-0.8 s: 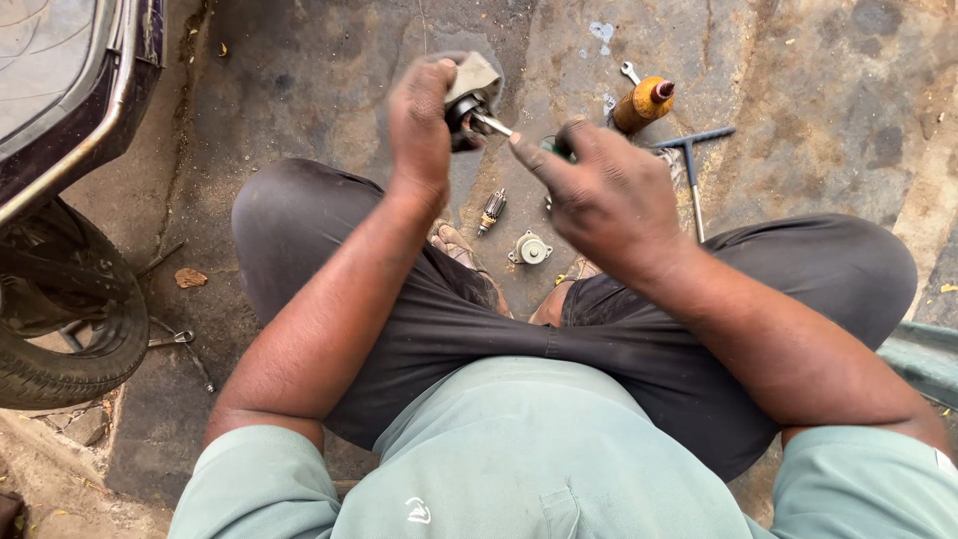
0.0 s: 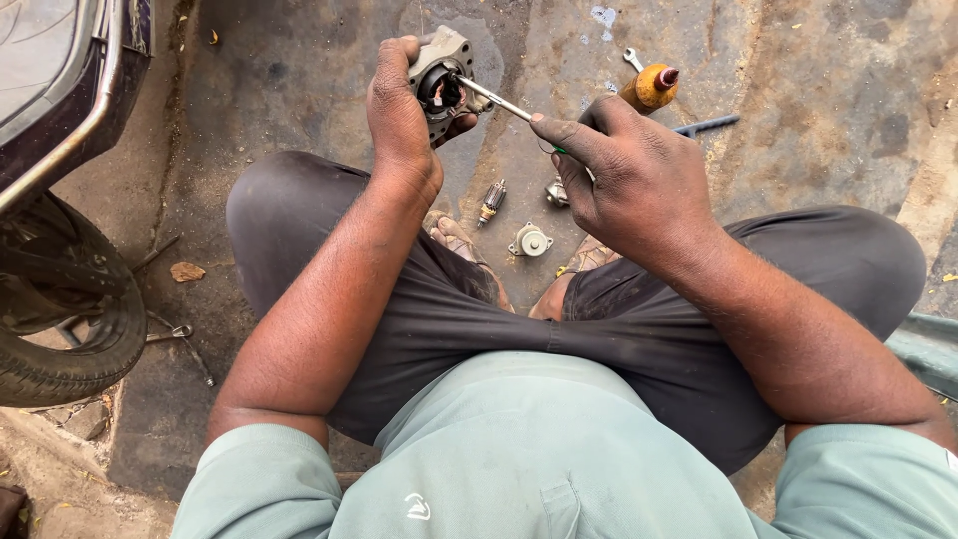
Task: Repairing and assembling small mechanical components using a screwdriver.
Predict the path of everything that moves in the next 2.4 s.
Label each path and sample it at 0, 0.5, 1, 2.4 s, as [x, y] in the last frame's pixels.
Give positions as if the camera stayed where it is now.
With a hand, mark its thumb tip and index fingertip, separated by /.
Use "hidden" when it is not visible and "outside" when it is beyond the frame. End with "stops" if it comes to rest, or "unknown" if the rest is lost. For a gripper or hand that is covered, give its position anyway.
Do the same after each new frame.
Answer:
green-handled screwdriver: [536, 121] [535, 121] [533, 125] [550, 148]
left hand: [407, 45]/[436, 43] [408, 45]/[435, 43] [411, 46]/[435, 39] [395, 21]/[456, 22]
right hand: [559, 158]/[542, 126] [559, 159]/[540, 128] [569, 167]/[533, 127] [557, 158]/[557, 149]

